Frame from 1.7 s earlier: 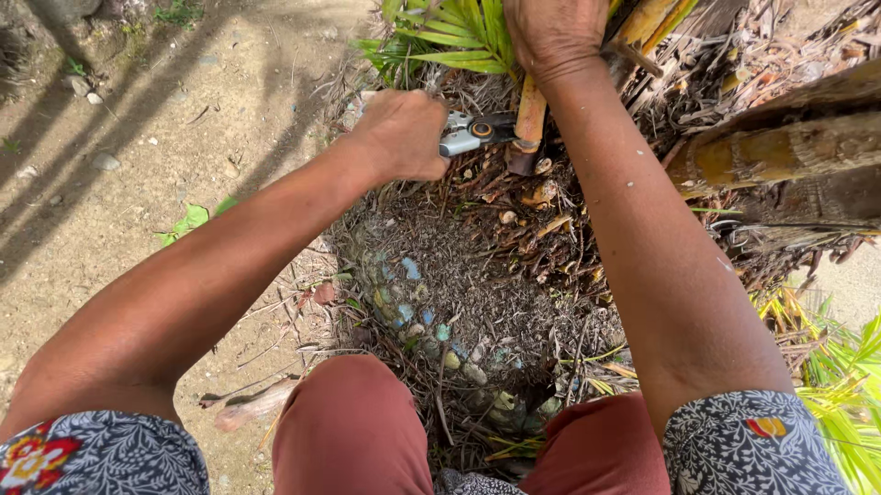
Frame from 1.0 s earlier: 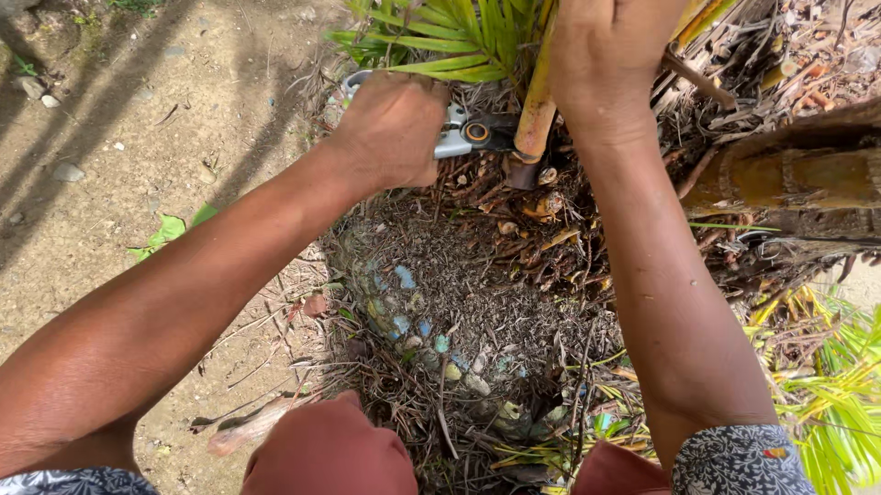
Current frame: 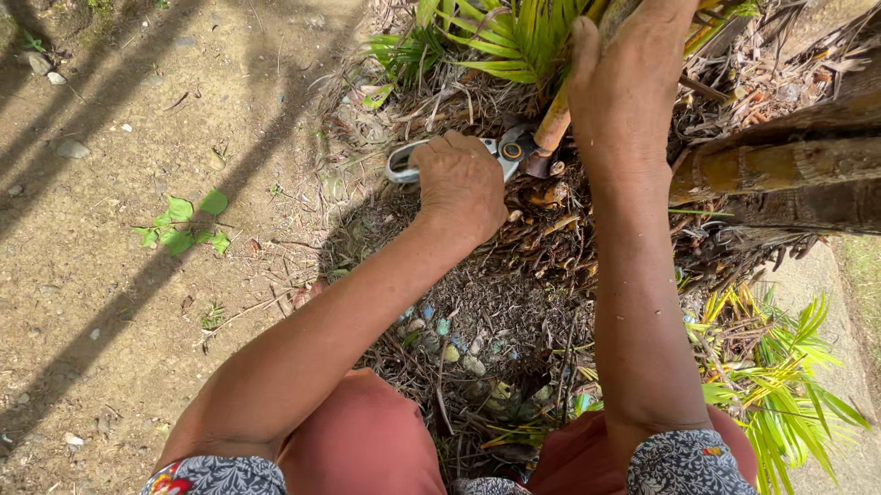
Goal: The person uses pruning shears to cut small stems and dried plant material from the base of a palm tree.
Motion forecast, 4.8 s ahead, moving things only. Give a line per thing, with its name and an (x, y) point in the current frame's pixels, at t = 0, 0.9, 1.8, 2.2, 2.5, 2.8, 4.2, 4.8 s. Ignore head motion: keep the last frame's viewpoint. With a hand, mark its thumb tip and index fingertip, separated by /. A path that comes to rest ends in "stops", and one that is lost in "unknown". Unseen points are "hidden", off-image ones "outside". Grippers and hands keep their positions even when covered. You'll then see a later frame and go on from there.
gray pruning shears: (485, 157) (483, 137) (485, 146) (483, 146) (475, 125) (464, 113) (474, 140) (465, 145)
slender yellow palm stem with fronds: (570, 91) (580, 92) (560, 93) (543, 92) (558, 69) (570, 65) (589, 79) (562, 72)
left hand: (485, 193)/(451, 153) (459, 156)/(452, 133) (465, 179)/(448, 161) (473, 168)/(453, 160) (455, 153)/(444, 143) (436, 133)/(434, 118) (448, 169)/(438, 149) (442, 182)/(431, 152)
right hand: (582, 30)/outside (593, 60)/(657, 26) (578, 41)/(579, 50) (560, 24)/(551, 56) (590, 26)/(558, 26) (594, 26)/(567, 33) (613, 61)/(576, 73) (564, 48)/(581, 74)

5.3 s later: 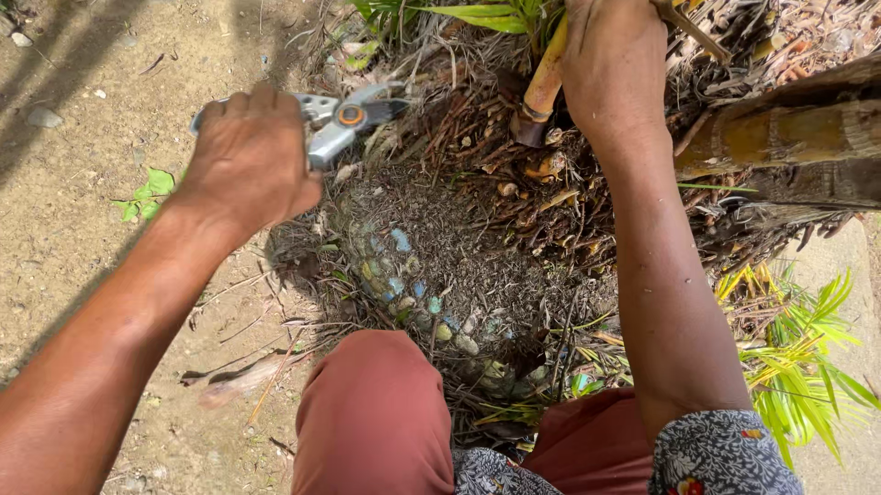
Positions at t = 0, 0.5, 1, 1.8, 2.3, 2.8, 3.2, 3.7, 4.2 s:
gray pruning shears: (321, 125) (459, 141) (465, 111) (476, 103) (479, 114) (487, 104) (478, 113) (474, 96) (474, 105)
slender yellow palm stem with fronds: (557, 47) (566, 55) (572, 51) (585, 41) (575, 59) (574, 59) (573, 60) (582, 44) (579, 54)
left hand: (298, 175)/(281, 133) (444, 196)/(420, 148) (436, 171)/(415, 114) (441, 149)/(427, 101) (442, 138)/(438, 114) (455, 143)/(441, 128) (458, 148)/(447, 117) (436, 102)/(440, 93) (440, 110)/(440, 104)

